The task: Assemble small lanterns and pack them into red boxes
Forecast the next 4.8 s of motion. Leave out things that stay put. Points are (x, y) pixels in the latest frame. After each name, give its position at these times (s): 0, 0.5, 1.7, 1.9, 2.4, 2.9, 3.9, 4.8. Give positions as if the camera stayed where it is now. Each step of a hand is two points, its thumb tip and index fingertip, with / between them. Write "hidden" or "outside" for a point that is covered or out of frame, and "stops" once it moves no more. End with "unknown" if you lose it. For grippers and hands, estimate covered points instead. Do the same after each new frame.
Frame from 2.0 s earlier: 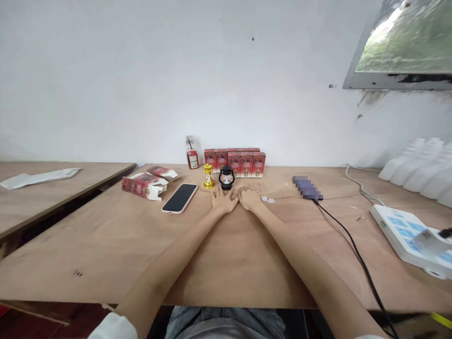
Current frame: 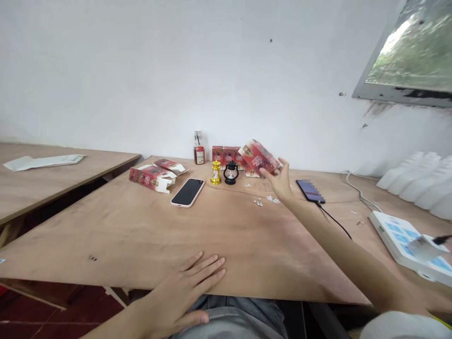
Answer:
red lantern box: (259, 158) (238, 186) (246, 191) (244, 192) (243, 192) (254, 189) (254, 191) (255, 187)
left hand: (208, 320)/(226, 273) (242, 203)/(234, 192) (237, 207)/(233, 187) (237, 207)/(234, 189) (230, 212)/(232, 189) (226, 211)/(230, 192) (234, 197)/(234, 194) (234, 198)/(231, 209)
right hand: (261, 168)/(275, 157) (243, 201)/(245, 199) (238, 202)/(238, 197) (237, 202)/(239, 197) (236, 204)/(239, 197) (249, 194)/(244, 195) (248, 196)/(244, 195) (248, 197)/(248, 196)

